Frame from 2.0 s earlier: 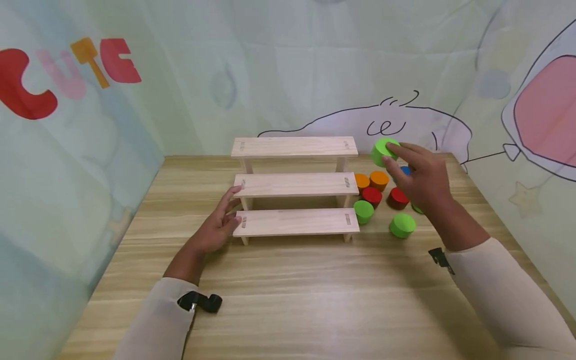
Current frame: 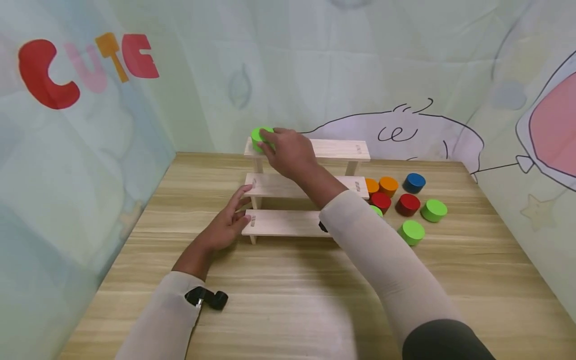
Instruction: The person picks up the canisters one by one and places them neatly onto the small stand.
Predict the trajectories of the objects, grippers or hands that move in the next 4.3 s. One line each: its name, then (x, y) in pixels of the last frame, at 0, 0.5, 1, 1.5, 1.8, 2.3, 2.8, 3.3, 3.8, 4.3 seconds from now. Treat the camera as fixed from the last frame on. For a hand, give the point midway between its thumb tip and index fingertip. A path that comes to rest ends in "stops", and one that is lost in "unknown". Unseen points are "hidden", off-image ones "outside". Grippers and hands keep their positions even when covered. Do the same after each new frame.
right hand: (248, 139) (254, 136) (275, 135) (312, 140) (339, 149) (377, 175) (391, 198) (396, 216) (398, 224) (399, 229)

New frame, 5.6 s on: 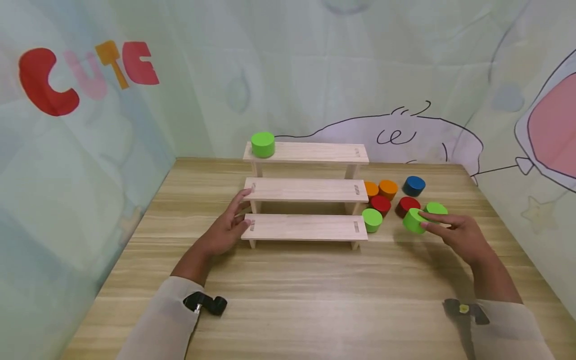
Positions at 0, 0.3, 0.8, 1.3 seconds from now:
green round canister: (415, 221) (423, 205) (424, 189) (402, 168)
right hand: (408, 217) (416, 204) (413, 189) (390, 166)

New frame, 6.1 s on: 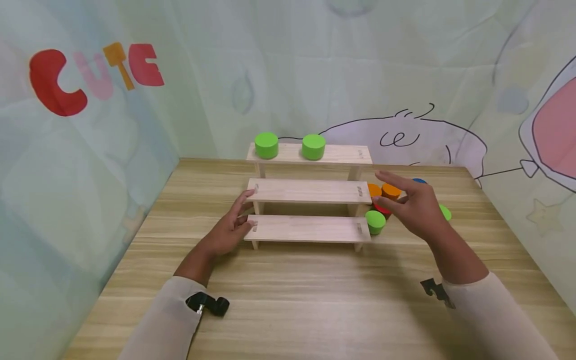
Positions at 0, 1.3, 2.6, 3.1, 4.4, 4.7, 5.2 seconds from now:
green round canister: (375, 222) (375, 222) (374, 222) (375, 221) (390, 194) (394, 186) (393, 166)
right hand: (364, 186) (364, 215) (360, 225) (361, 223) (377, 192) (383, 183) (382, 163)

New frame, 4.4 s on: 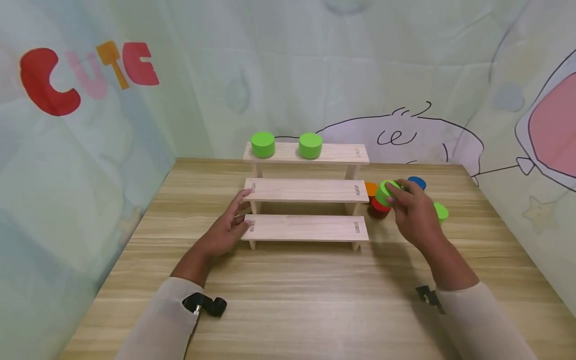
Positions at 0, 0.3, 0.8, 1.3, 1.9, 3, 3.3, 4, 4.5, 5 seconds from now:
green round canister: (387, 193) (391, 185) (390, 165) (381, 147) (363, 139) (351, 145) stops
right hand: (374, 190) (380, 181) (379, 162) (367, 144) (350, 136) (337, 143) (338, 143) (348, 141) (367, 145) (396, 156)

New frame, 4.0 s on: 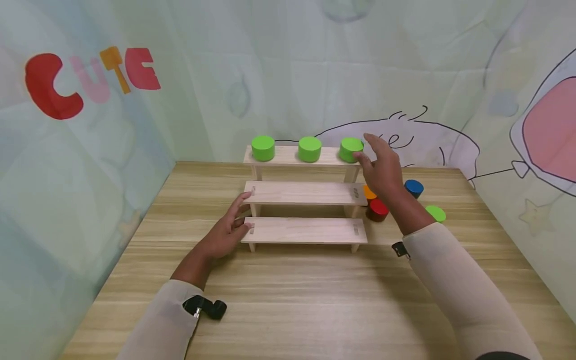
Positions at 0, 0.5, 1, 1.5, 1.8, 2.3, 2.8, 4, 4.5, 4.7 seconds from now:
green round canister: (435, 215) (435, 215) (435, 215) (435, 215) (435, 215) (435, 215) (435, 215) (432, 215) (436, 206) (439, 198)
right hand: (347, 144) (366, 149) (394, 160) (418, 175) (426, 184) (425, 193) (420, 205) (419, 214) (424, 202) (426, 197)

